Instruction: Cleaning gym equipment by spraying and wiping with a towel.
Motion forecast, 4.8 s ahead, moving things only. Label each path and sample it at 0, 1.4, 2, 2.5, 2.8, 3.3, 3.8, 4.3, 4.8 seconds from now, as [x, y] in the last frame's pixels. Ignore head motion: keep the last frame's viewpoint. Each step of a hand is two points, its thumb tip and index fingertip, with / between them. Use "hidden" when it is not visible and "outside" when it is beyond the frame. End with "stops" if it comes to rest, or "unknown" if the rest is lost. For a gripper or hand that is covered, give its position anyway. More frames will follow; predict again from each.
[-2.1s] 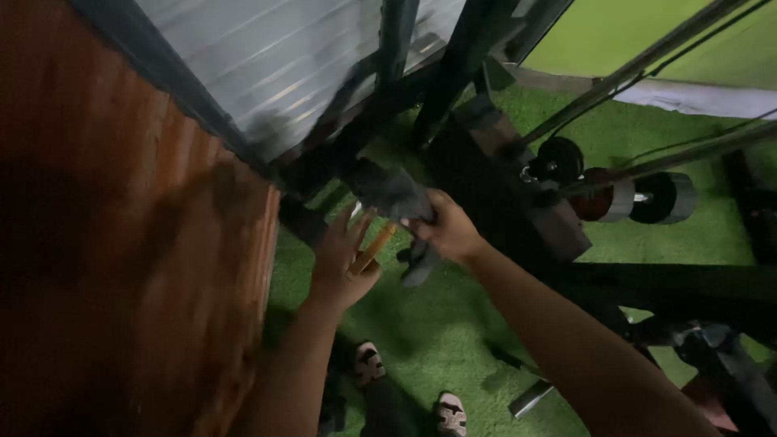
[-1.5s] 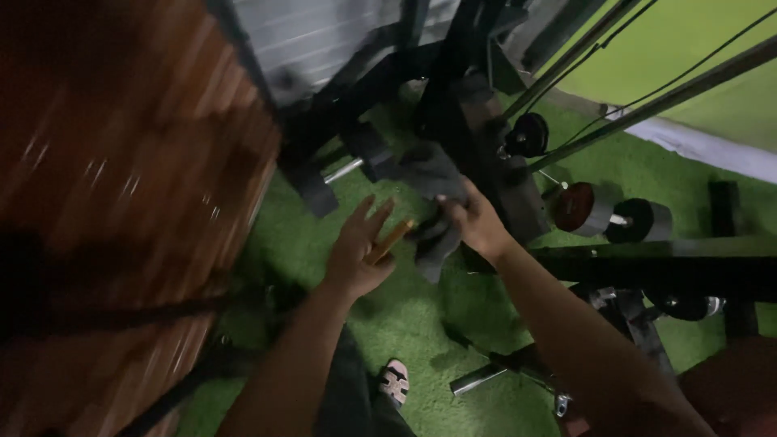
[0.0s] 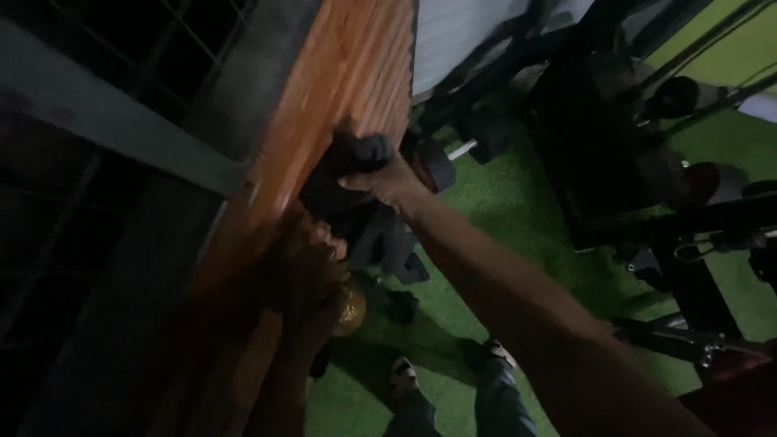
gold spray bottle: [345, 303] [497, 339] [619, 415] outside outside outside outside hidden hidden
dark gray towel: [370, 218] [570, 347] outside outside outside hidden hidden hidden hidden
black lat pulldown bar with paddle grips: [352, 212] [577, 316] outside outside outside outside outside hidden hidden
left hand: [331, 277]/[324, 257] [504, 320]/[530, 280] [633, 412]/[688, 373] outside outside outside outside unknown
right hand: [343, 179]/[360, 139] [629, 337]/[604, 319] outside outside unknown

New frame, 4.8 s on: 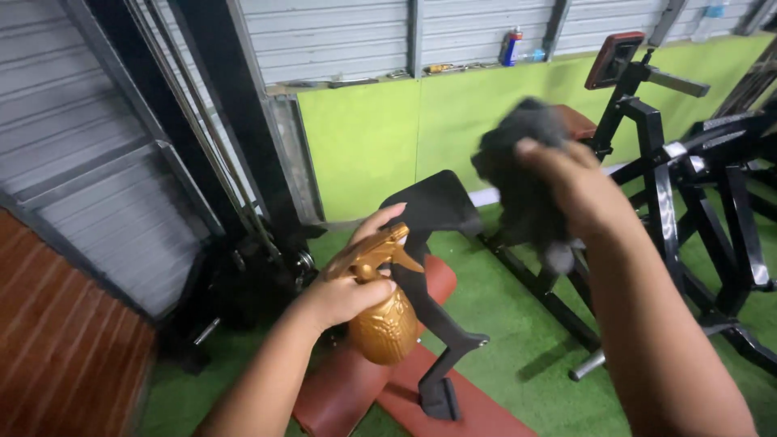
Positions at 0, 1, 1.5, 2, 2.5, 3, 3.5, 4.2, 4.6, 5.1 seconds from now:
gold spray bottle: [384, 306] [424, 285] [372, 231] [367, 259] [430, 290] [445, 288] [445, 291] [441, 292] [434, 296] [435, 295]
dark gray towel: [528, 176] [497, 220] [495, 236] [492, 238] [519, 219] [460, 210] [445, 194] [506, 222] [463, 201] [490, 182]
black lat pulldown bar with paddle grips: [427, 297] [457, 297] [449, 269] [444, 269] [469, 299] [478, 314] [474, 321] [470, 317] [470, 320] [463, 320]
left hand: [387, 284]/[401, 211] [431, 260]/[429, 182] [401, 199]/[416, 169] [418, 212]/[411, 204] [435, 263]/[438, 226] [452, 259]/[454, 238] [461, 259]/[459, 238] [454, 263]/[446, 214] [454, 265]/[448, 229] [446, 258]/[426, 205]
right hand: [533, 138]/[514, 142] [493, 170]/[480, 175] [503, 173]/[488, 164] [497, 169]/[484, 157] [510, 164]/[499, 153] [469, 210]/[439, 190] [456, 195]/[442, 179] [514, 149]/[503, 150] [482, 208]/[459, 168] [514, 142]/[508, 125]

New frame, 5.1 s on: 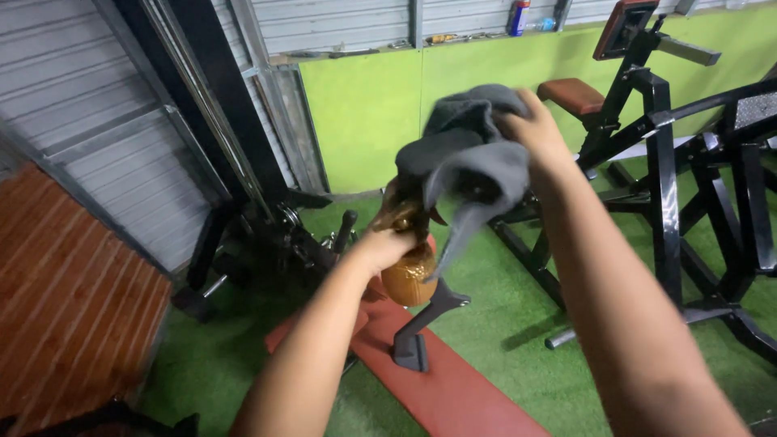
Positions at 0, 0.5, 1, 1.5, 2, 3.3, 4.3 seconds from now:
gold spray bottle: [408, 265] [420, 268] [413, 314] [428, 359] [467, 377] [460, 382] [460, 382]
dark gray towel: [474, 158] [463, 251] [429, 257] [443, 236] [428, 226] [463, 232] [431, 242]
black lat pulldown bar with paddle grips: [437, 291] [432, 203] [402, 217] [426, 208] [395, 210] [443, 215] [434, 209]
left hand: [424, 231]/[408, 179] [416, 239]/[416, 234] [421, 293]/[388, 233] [426, 352]/[414, 329] [482, 376]/[466, 372] [433, 274]/[413, 237] [420, 234]/[425, 220]
right hand: [497, 117]/[494, 100] [435, 210]/[432, 191] [407, 266]/[400, 243] [432, 239]/[427, 224] [413, 233]/[411, 215] [449, 234]/[444, 213] [420, 194]/[450, 172]

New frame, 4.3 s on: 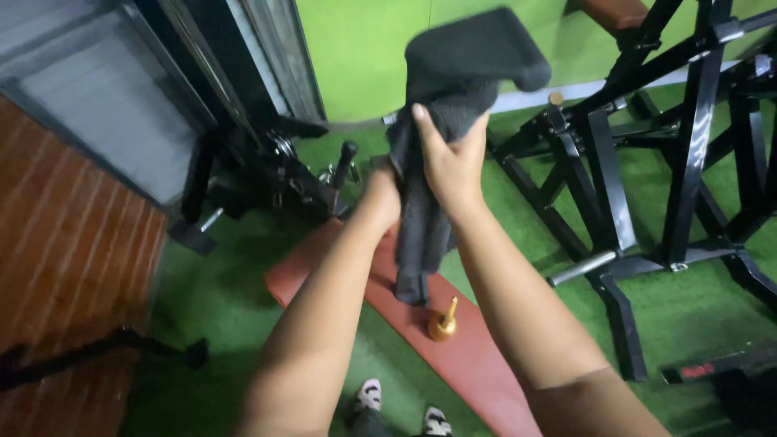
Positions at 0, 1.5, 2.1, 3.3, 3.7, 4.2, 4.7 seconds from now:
dark gray towel: [427, 176] [427, 187] [409, 209] [413, 244] [383, 238] [403, 256] [407, 263]
black lat pulldown bar with paddle grips: [431, 134] [402, 140] [399, 145] [373, 185] [353, 185] [344, 203] [344, 204]
left hand: [412, 164]/[418, 147] [361, 95]/[402, 69] [410, 141]/[397, 92] [401, 188]/[354, 162] [374, 186]/[328, 168] [364, 194]/[321, 173] [360, 195]/[316, 175]
right hand: [416, 115]/[455, 85] [419, 186]/[430, 157] [394, 209]/[406, 184] [427, 260]/[423, 213] [380, 222]/[384, 172] [422, 242]/[429, 222] [403, 238]/[421, 233]

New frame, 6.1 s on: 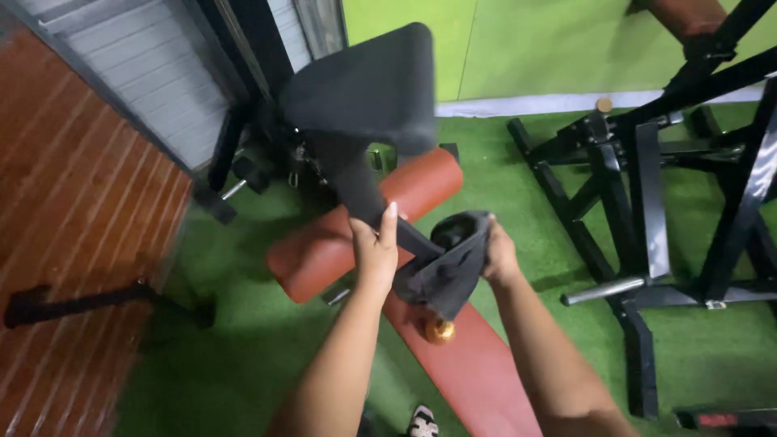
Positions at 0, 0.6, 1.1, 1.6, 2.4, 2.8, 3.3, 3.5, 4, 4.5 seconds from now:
dark gray towel: [447, 265] [395, 242] [414, 251] [378, 258] [412, 238] [412, 259] [426, 290] [438, 295] [403, 275] [423, 285]
black lat pulldown bar with paddle grips: [382, 218] [362, 217] [351, 217] [323, 236] [369, 209] [379, 213] [386, 209] [393, 211] stops
left hand: [393, 208]/[376, 200] [386, 215]/[351, 201] [372, 202]/[335, 206] [310, 215]/[303, 218] [379, 201]/[369, 198] [375, 200]/[357, 193] [381, 196]/[367, 195] stops
right hand: [492, 215]/[469, 216] [392, 246]/[411, 223] [438, 259]/[438, 230] [399, 247]/[389, 236] [398, 260]/[409, 245] [399, 269]/[408, 250] [443, 298]/[443, 289] [444, 299]/[461, 284] [405, 283]/[416, 258] [428, 294]/[430, 277]

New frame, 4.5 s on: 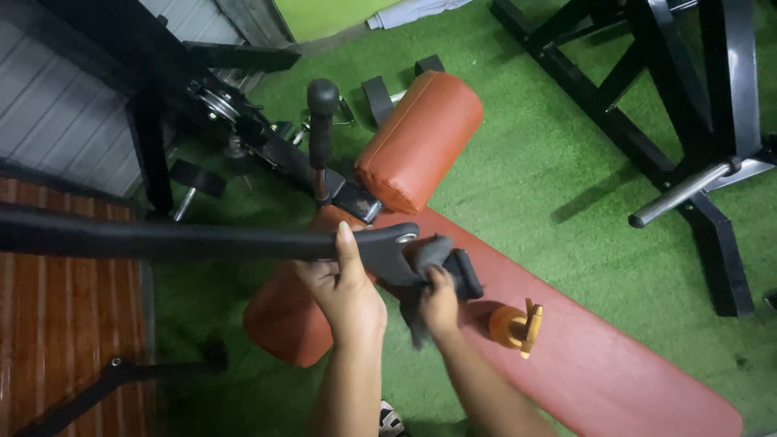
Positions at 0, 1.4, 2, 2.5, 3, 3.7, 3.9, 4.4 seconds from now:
dark gray towel: [424, 279] [449, 254] [450, 266] [465, 263] [438, 311] [429, 228] [425, 278] [426, 294]
black lat pulldown bar with paddle grips: [364, 245] [378, 222] [382, 226] [395, 243] [382, 235] [390, 244] [395, 253] [383, 245]
left hand: [343, 231]/[326, 232] [361, 211]/[349, 209] [395, 219]/[358, 215] [411, 239]/[377, 237] [395, 228]/[361, 228] [407, 239]/[372, 237] [413, 249]/[378, 247] [403, 244]/[364, 239]
right hand: [433, 288]/[429, 267] [455, 278]/[457, 263] [449, 254]/[452, 231] [468, 241]/[472, 230] [423, 326]/[430, 314] [428, 271]/[425, 248] [433, 258]/[421, 259] [422, 259]/[415, 258]

